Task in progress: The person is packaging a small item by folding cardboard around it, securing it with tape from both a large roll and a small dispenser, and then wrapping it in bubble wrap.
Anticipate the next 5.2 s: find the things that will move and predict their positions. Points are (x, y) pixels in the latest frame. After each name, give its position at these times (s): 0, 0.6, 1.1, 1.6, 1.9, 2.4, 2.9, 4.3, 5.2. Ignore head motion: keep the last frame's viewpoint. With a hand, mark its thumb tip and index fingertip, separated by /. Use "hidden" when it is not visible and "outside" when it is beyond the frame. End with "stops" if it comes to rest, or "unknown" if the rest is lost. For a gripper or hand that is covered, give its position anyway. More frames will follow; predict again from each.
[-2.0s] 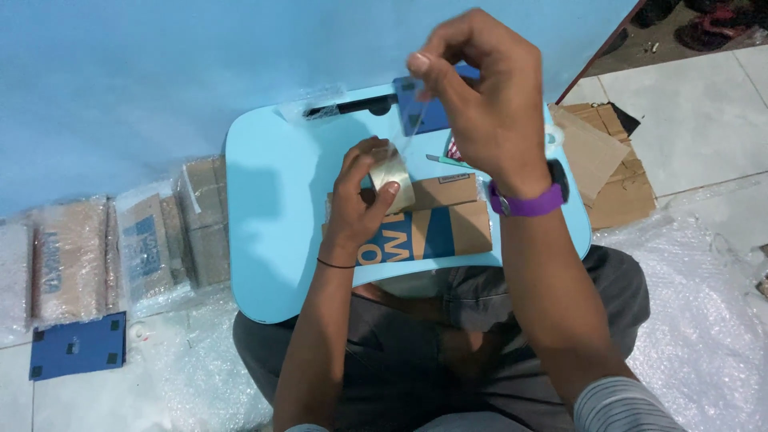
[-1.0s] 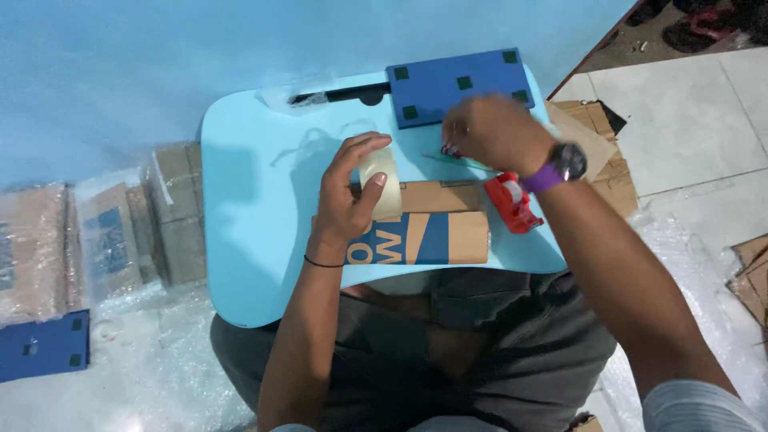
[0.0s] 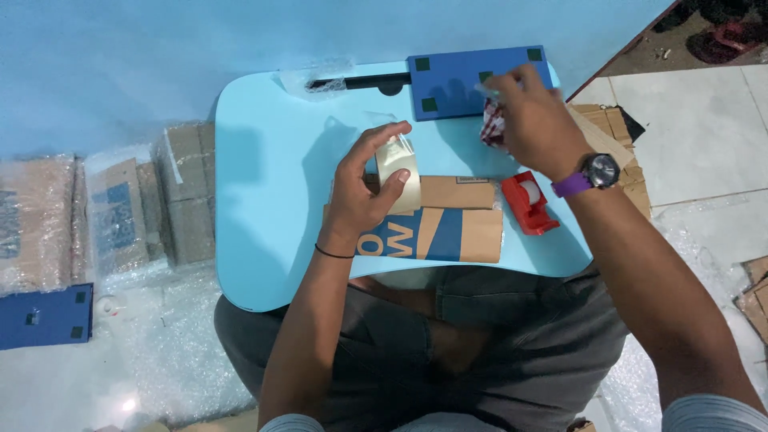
large roll of clear packing tape: (398, 175) (398, 177) (396, 178) (396, 180) (394, 180) (399, 182) (432, 164) (439, 195) (442, 195)
mint green utility knife: (494, 95) (426, 148) (416, 143) (504, 117) (492, 130) (516, 138) stops
left hand: (405, 177)/(405, 128) (412, 176)/(401, 125) (410, 173)/(401, 121) (410, 176)/(388, 117) (409, 177)/(385, 118) (413, 179)/(383, 114) (347, 160)/(341, 100) (279, 201)/(277, 184) (260, 165)/(258, 158)
right hand: (508, 129)/(488, 81) (434, 149)/(426, 154) (423, 151)/(415, 151) (500, 129)/(491, 113) (501, 135)/(496, 118) (408, 159)/(393, 146) (465, 160)/(458, 156) (458, 193)/(451, 189) (460, 193)/(450, 191)

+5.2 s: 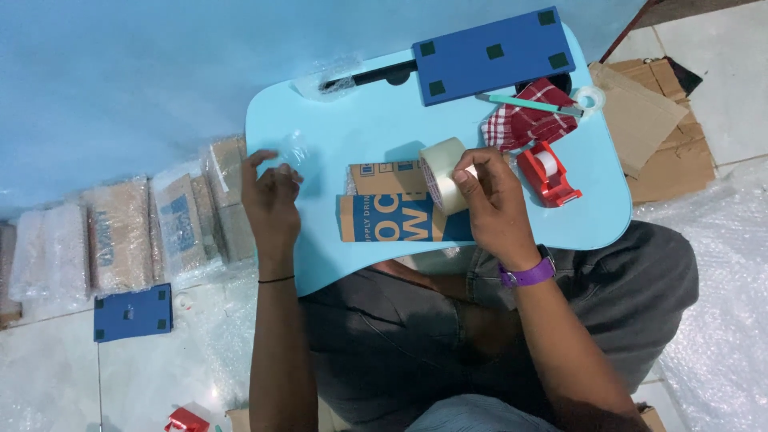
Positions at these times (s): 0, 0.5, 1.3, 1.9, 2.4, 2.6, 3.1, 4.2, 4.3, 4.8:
large roll of clear packing tape: (448, 175) (446, 176) (447, 177) (448, 174) (505, 155) (553, 174) (536, 222) (475, 187) (475, 190) (468, 187)
small scrap of clear tape: (294, 151) (294, 164) (303, 120) (314, 124) (328, 116) stops
left hand: (281, 164)/(278, 159) (292, 156)/(288, 175) (303, 124)/(295, 125) (314, 136)/(318, 154) (407, 181)/(397, 168) (431, 196)/(420, 170) (459, 244)/(440, 177) (460, 178)/(465, 146) (472, 177)/(470, 155) (458, 165)/(463, 161)
right hand: (465, 172)/(457, 170) (465, 174)/(456, 172) (465, 175)/(457, 171) (470, 172)/(462, 171) (533, 162)/(534, 161) (594, 188)/(597, 186) (594, 231)/(595, 233) (477, 160)/(475, 153) (475, 159)/(484, 134) (460, 202)/(489, 143)

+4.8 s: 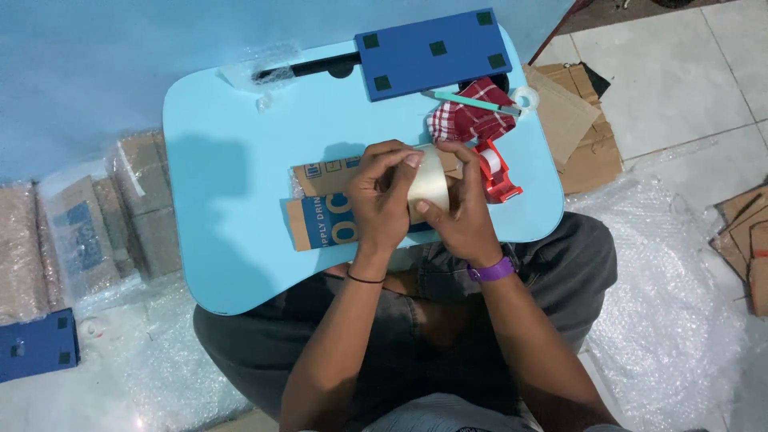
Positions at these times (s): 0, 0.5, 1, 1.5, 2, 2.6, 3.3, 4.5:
large roll of clear packing tape: (427, 182) (380, 168) (367, 194) (379, 185) (408, 163) (415, 165) (412, 176) (403, 169)
left hand: (416, 160)/(421, 155) (340, 151)/(345, 140) (294, 171)/(301, 154) (290, 168)/(294, 148) (317, 169)/(320, 150) (338, 188)/(297, 167) (322, 187)/(326, 182) (329, 181)/(320, 177)
right hand: (420, 198)/(446, 136) (391, 204)/(398, 188) (383, 239)/(410, 163) (414, 203)/(436, 152) (421, 173)/(437, 137) (425, 152)/(434, 121) (411, 161)/(417, 141) (416, 160)/(412, 134)

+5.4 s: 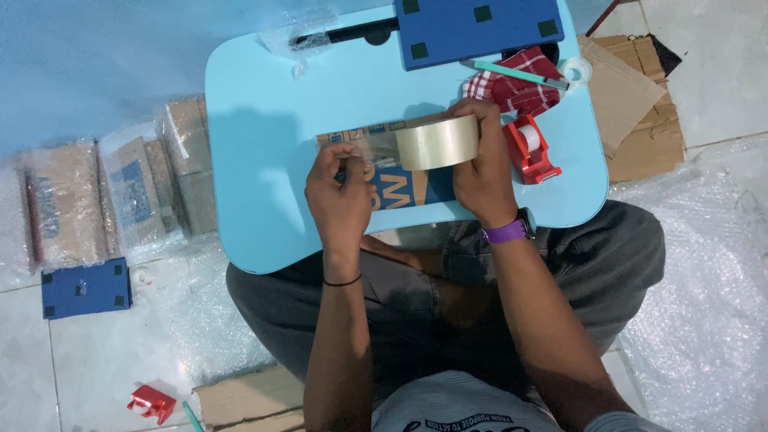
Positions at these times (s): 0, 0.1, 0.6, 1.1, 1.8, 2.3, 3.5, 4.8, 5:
large roll of clear packing tape: (437, 143) (437, 143) (436, 151) (415, 148) (406, 148) (410, 147) (465, 133) (505, 132) (501, 134)
left hand: (347, 154)/(355, 146) (339, 156)/(346, 147) (365, 152)/(363, 152) (349, 156)/(350, 159) (350, 165)/(330, 156) (332, 175)/(324, 146) (400, 196)/(369, 154) (385, 203)/(365, 161) (388, 203)/(360, 163)
right hand: (453, 130)/(456, 115) (456, 129)/(454, 114) (450, 132)/(451, 117) (436, 141)/(430, 111) (430, 153)/(422, 114) (429, 150)/(428, 114) (476, 137)/(499, 86) (528, 119)/(496, 96) (520, 119)/(491, 97)

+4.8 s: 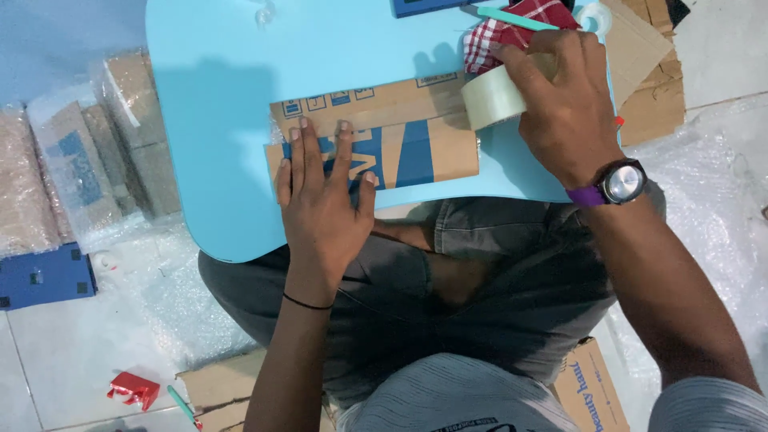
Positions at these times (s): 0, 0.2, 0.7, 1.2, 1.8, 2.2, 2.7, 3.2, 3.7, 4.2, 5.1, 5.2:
large roll of clear packing tape: (504, 94) (501, 96) (500, 92) (501, 92) (496, 97) (490, 86) (490, 84) (493, 84) (460, 79) (386, 77) (386, 70) (385, 70)
folded cardboard package with blue print: (373, 137) (373, 137) (373, 137) (373, 137) (373, 137) (373, 137) (373, 137) (372, 124) (379, 179) (391, 235) (400, 222) (399, 220)
mint green utility knife: (518, 20) (518, 20) (518, 20) (518, 20) (518, 20) (518, 20) (518, 20) (518, 20) (518, 20) (518, 20) (525, 1) outside
small red tape dispenser: (550, 111) (550, 111) (550, 111) (550, 111) (550, 111) (550, 111) hidden hidden hidden (586, 121) (573, 109) (573, 109)
left hand: (366, 176)/(343, 127) (370, 177)/(337, 129) (384, 173)/(390, 109) (403, 189)/(422, 109) (433, 191)/(445, 108) (432, 182)/(441, 122) (392, 148)/(340, 104) (379, 144)/(346, 106) (380, 216)/(355, 171) (396, 170)/(348, 119) (406, 157)/(390, 74) (405, 156)/(390, 74)
right hand: (531, 78)/(497, 49) (522, 78)/(491, 50) (516, 71)/(486, 43) (523, 74)/(486, 40) (507, 93)/(483, 38) (530, 88)/(510, 27) (527, 84)/(514, 26) (535, 87)/(517, 25) (501, 55)/(470, 15) (401, 44)/(375, 12) (545, 12)/outside outside

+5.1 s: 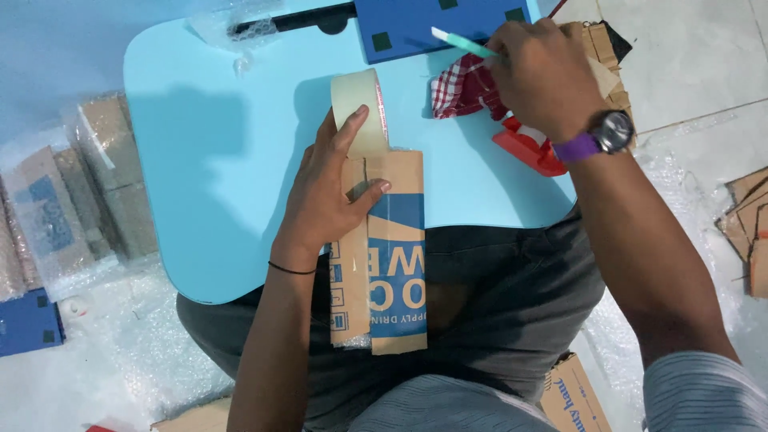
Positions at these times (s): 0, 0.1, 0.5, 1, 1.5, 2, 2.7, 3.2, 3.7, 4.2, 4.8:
large roll of clear packing tape: (360, 110) (359, 111) (360, 106) (360, 105) (354, 107) (353, 108) (349, 107) (243, 74) (250, 68) (260, 81) (260, 81)
mint green utility knife: (480, 49) (488, 38) (408, 165) (406, 157) (451, 136) stops
small red tape dispenser: (530, 148) (530, 148) (530, 148) (530, 148) (528, 131) (536, 135) stops
left hand: (383, 188)/(364, 114) (381, 187)/(364, 114) (385, 186)/(363, 109) (382, 183)/(362, 107) (381, 185)/(354, 104) (367, 189)/(353, 104) (351, 198)/(346, 105) (264, 109)/(233, 56) (293, 112)/(238, 55) (376, 220)/(365, 176) (388, 270)/(378, 237)
right hand: (499, 58)/(495, 44) (508, 43)/(507, 42) (433, 174)/(415, 153) (443, 162)/(416, 144) (481, 150)/(472, 130) (396, 190)/(366, 166) (399, 195)/(361, 159) (387, 207)/(357, 158) (400, 223)/(360, 164) (389, 206)/(368, 182) (389, 194)/(378, 182)

